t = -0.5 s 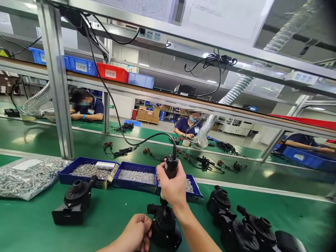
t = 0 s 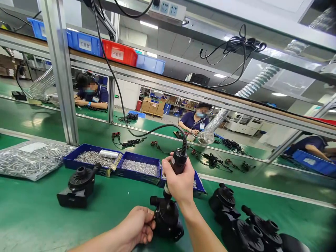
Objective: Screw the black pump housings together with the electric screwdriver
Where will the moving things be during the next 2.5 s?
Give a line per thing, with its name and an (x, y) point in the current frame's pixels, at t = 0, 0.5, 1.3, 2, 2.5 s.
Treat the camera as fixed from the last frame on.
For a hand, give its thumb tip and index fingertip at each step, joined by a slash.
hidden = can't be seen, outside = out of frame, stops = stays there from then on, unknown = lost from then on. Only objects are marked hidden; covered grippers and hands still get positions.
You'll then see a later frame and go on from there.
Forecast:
black electric screwdriver: (175, 170) (177, 170) (185, 176) (176, 177) (175, 177)
black pump housing: (167, 220) (170, 219) (179, 225) (185, 224) (178, 224)
left hand: (158, 216)/(154, 223) (168, 217)/(154, 219) (171, 220)/(154, 210) (170, 216)/(153, 211) (170, 222)/(162, 201)
right hand: (164, 159)/(169, 159) (165, 159)/(170, 159) (173, 166)/(177, 162) (162, 170)/(165, 166) (162, 180)/(165, 172)

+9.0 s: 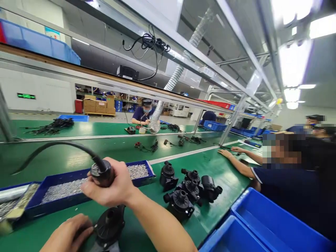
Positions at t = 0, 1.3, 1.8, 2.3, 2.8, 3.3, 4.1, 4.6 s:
black electric screwdriver: (105, 179) hidden hidden (117, 178) (105, 183) (103, 184) (102, 186) (100, 185)
black pump housing: (109, 230) (121, 210) (121, 210) (120, 228) (119, 229) (110, 233) outside outside

